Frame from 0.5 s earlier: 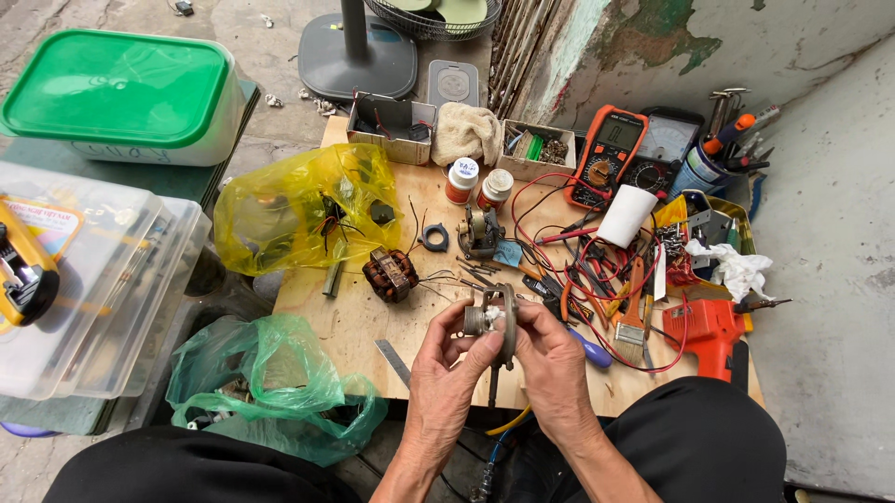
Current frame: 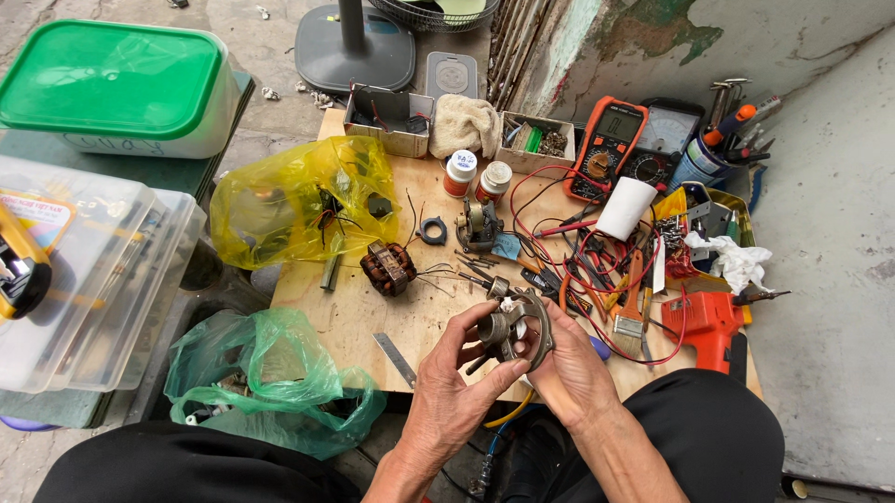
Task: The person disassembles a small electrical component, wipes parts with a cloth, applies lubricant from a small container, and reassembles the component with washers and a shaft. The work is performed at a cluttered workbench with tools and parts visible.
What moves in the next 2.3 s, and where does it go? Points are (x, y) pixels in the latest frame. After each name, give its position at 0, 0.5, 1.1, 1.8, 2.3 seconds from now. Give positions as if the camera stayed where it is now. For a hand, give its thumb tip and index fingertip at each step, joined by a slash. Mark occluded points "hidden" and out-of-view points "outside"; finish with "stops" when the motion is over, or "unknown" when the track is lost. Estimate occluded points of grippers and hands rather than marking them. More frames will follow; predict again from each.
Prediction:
gray metal motor end housing with gearbox: (515, 333) (520, 319) (478, 335) (493, 329) (498, 340)
left hand: (524, 366)/(498, 306) (515, 359)/(494, 288) (469, 314)/(465, 317) (514, 352)/(480, 312) (514, 371)/(490, 304)
right hand: (525, 312)/(527, 298) (525, 312)/(530, 296) (480, 338)/(474, 329) (502, 323)/(500, 314) (492, 329)/(496, 314)

